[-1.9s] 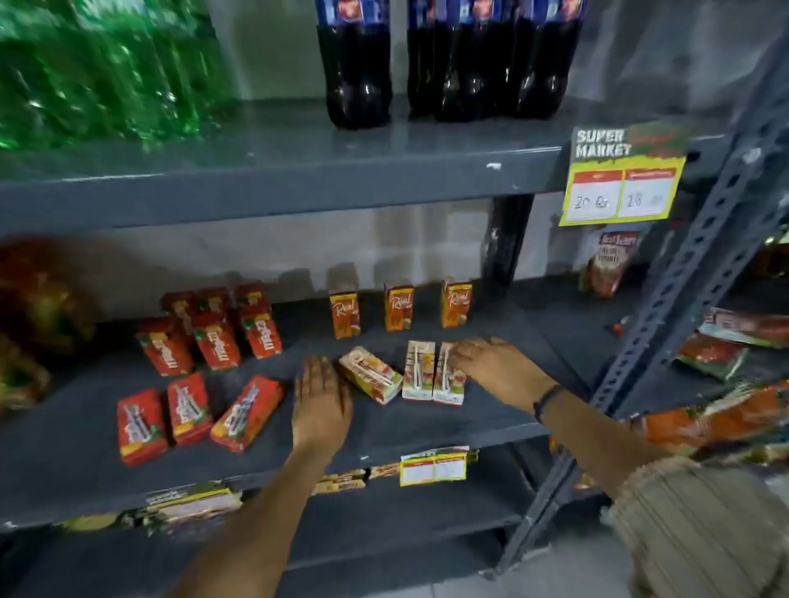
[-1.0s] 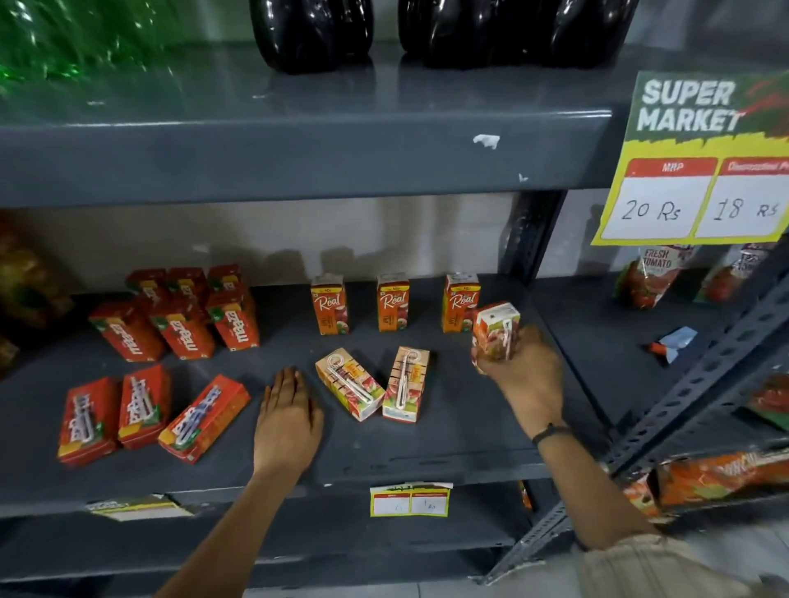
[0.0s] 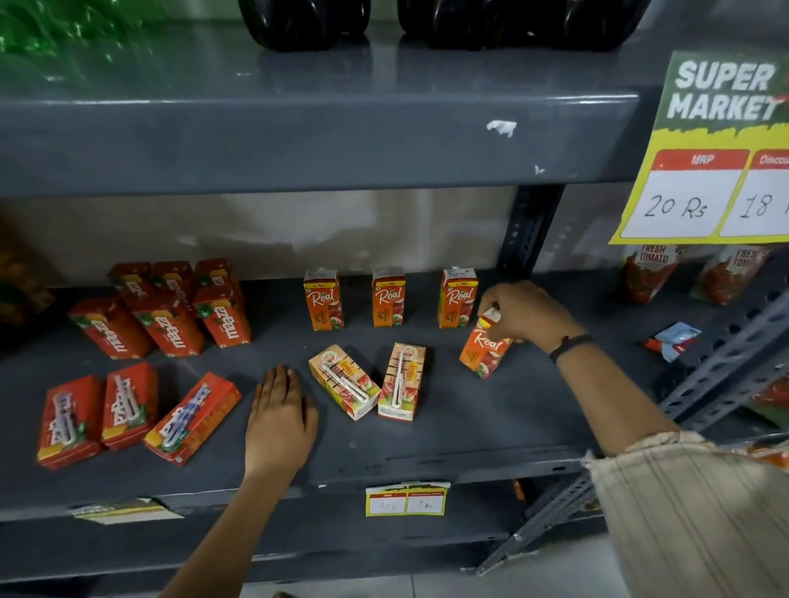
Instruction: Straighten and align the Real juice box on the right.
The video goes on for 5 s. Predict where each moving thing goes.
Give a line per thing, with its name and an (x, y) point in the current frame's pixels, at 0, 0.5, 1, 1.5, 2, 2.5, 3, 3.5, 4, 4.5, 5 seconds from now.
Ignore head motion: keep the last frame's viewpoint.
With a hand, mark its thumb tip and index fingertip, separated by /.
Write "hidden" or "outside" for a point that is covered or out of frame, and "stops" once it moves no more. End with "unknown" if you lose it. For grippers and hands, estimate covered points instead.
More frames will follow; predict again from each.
small orange Real juice box: (402, 381) (402, 381) (403, 382) (422, 343) (416, 350) (419, 347) stops
small orange Real juice box: (344, 381) (344, 381) (344, 381) (344, 381) (344, 381) (344, 381) (336, 378) (338, 341) (343, 358) (349, 354) (357, 350)
right hand: (489, 334)/(482, 314) (469, 328)/(434, 284) (416, 371)/(399, 353) (395, 355)/(443, 323) (393, 321)/(428, 341) (420, 330)/(396, 320) (371, 380)/(323, 382) (330, 358)/(352, 332) (305, 332)/(365, 324) (349, 344)/(336, 320) (365, 337)/(330, 314)

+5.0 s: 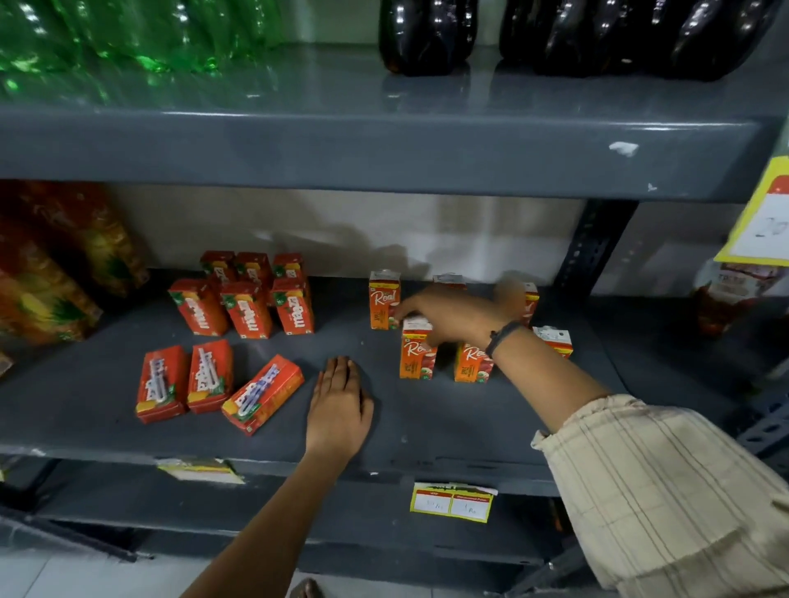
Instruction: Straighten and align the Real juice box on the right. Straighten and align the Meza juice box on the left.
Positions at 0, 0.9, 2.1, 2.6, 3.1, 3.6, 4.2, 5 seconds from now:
small red Maaza juice box: (263, 393) (252, 404) (273, 358) (257, 347) stops
small red Maaza juice box: (210, 376) (210, 376) (210, 376) (210, 376) (205, 374) (205, 352) (207, 353) (204, 340)
left hand: (364, 388)/(349, 354) (123, 365)/(119, 333) (149, 368)/(148, 348) stops
right hand: (427, 337)/(395, 312) (263, 388)/(243, 374) (282, 341)/(280, 321) (258, 334)/(235, 303) (221, 383)/(192, 378) (177, 349)/(221, 347) (204, 342)/(218, 325) (162, 386)/(138, 385)

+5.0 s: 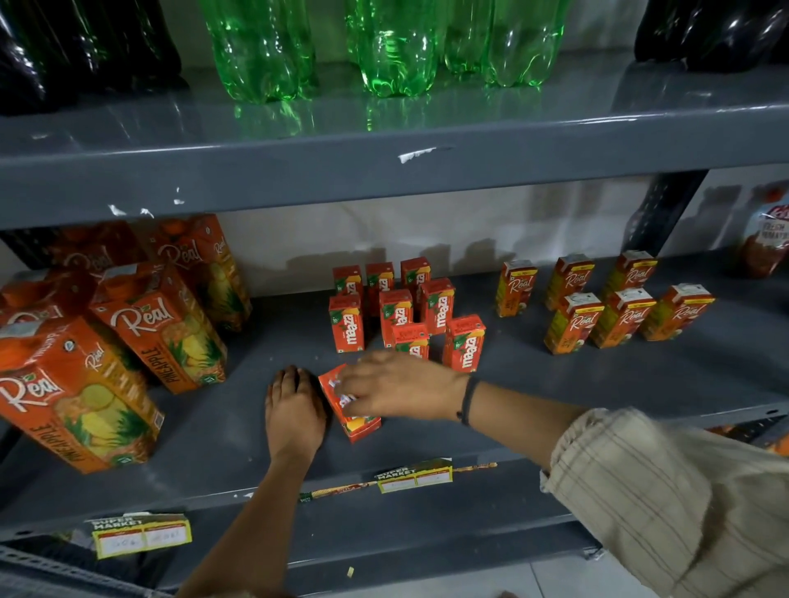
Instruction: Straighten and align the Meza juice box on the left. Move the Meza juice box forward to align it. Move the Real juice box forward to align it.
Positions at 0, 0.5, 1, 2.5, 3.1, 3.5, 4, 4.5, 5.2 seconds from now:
small red Maaza juice box: (464, 344) (464, 344) (464, 344) (464, 344) (441, 344) (442, 382) (443, 410) stops
small red Maaza juice box: (412, 345) (412, 345) (412, 345) (412, 345) (407, 352) (404, 390) (400, 417) stops
small red Maaza juice box: (350, 402) (348, 393) (349, 373) (361, 360) (368, 359) (362, 393) (357, 417) (352, 422) (352, 422)
left hand: (313, 392)/(299, 371) (314, 397)/(300, 373) (311, 392)/(299, 373) (339, 395)/(311, 363) (396, 383)/(383, 349) (394, 421)/(385, 386) (381, 449)/(350, 375) (477, 349)/(438, 292) (585, 347)/(545, 309)
right hand: (377, 399)/(351, 404) (364, 395)/(339, 391) (325, 378)/(366, 345) (495, 341)/(512, 315) (423, 379)/(422, 339) (416, 418)/(419, 381) (420, 449)/(428, 368) (582, 369)/(580, 340) (664, 343)/(664, 303)

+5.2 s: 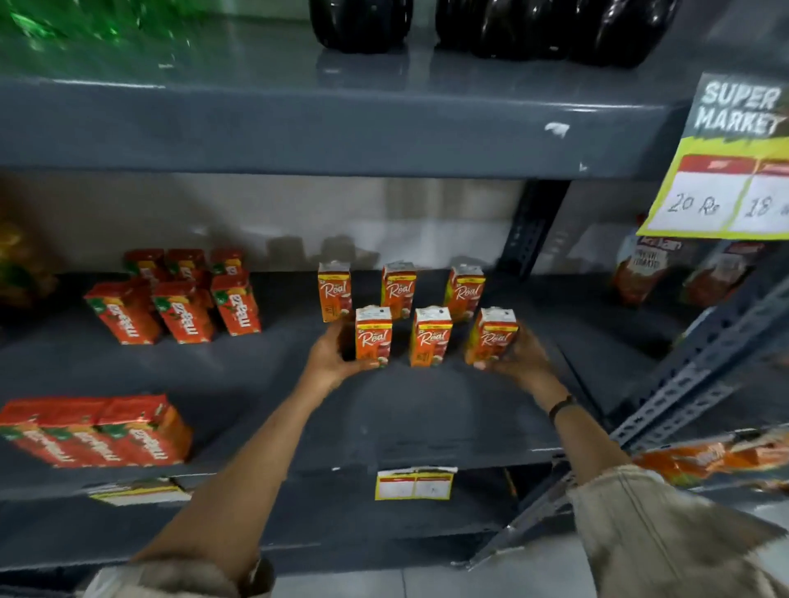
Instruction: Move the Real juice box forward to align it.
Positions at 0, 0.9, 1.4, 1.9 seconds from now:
small orange Real juice box: (491, 338) (461, 365) (459, 397) (459, 395)
small orange Real juice box: (430, 337) (425, 364) (420, 399) (420, 398)
small orange Real juice box: (372, 337) (387, 362) (377, 398) (377, 397)
left hand: (380, 366)/(357, 320) (407, 392)/(399, 341) (404, 432)/(387, 362) (403, 434)/(384, 365)
right hand: (476, 369)/(495, 325) (433, 396)/(442, 361) (430, 435)/(437, 390) (429, 432)/(437, 386)

